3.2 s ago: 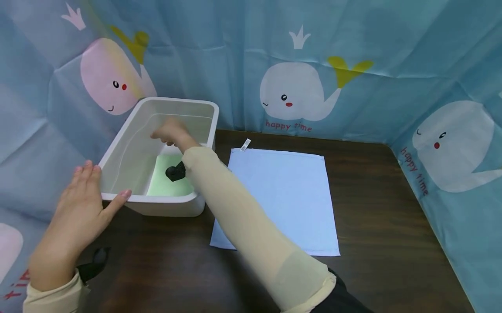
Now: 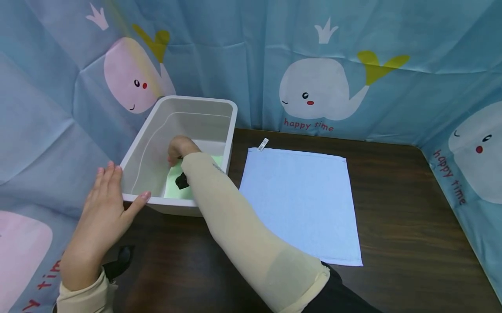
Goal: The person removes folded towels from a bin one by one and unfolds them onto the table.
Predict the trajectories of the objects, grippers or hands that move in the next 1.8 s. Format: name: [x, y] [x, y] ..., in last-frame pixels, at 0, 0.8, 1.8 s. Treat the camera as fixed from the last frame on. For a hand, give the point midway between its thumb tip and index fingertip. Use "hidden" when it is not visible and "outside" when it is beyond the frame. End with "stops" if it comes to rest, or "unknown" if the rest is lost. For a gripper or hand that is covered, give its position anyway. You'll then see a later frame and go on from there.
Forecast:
green towel: [176, 181] [175, 183] [176, 156]
right hand: [164, 165] [160, 160] [148, 123]

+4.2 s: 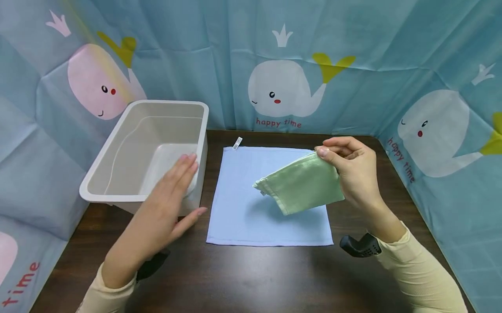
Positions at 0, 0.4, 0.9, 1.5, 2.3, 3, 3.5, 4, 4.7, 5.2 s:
green towel: [303, 182] [298, 188] [298, 164] [305, 158] [305, 159] [305, 159] [307, 157] [308, 160] [328, 161] [327, 162]
left hand: [194, 188] [238, 207] [252, 207] [273, 204] [277, 184] stops
right hand: [320, 146] [322, 149] [316, 132] [321, 129] [320, 135] [284, 152] [280, 165] [326, 143] [382, 170] [381, 173]

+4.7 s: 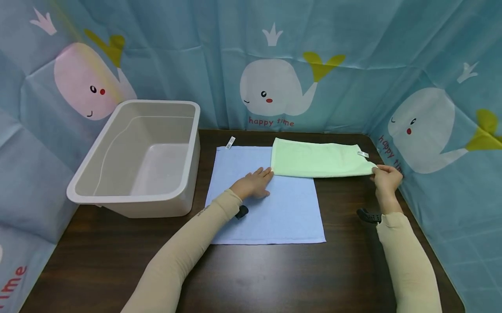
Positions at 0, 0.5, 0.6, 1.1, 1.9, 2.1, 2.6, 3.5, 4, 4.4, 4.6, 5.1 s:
right hand: [372, 168] [372, 171] [373, 169] [370, 169] [366, 158] [362, 152] [357, 145] [356, 138] [353, 144] [358, 158] [361, 170] [374, 187]

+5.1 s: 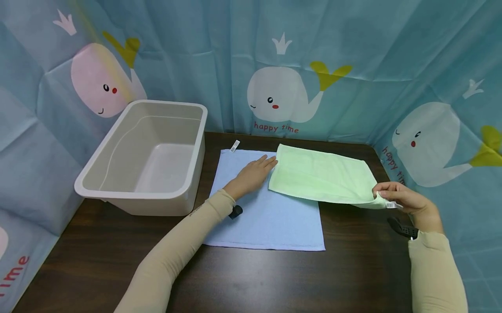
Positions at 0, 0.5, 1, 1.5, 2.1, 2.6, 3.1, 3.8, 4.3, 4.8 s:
green towel: [324, 176] [325, 180] [327, 184] [327, 187] [330, 191] [329, 190] [328, 190] [327, 190] [328, 191] [329, 195]
right hand: [375, 197] [378, 204] [368, 213] [369, 219] [365, 176] [362, 167] [356, 168] [355, 171] stops

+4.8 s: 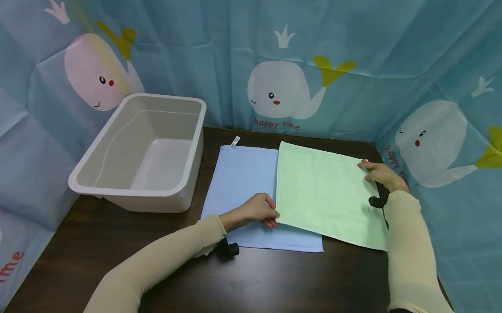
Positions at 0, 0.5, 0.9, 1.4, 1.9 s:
left hand: [273, 213] [272, 220] [270, 223] [273, 231] [274, 230]

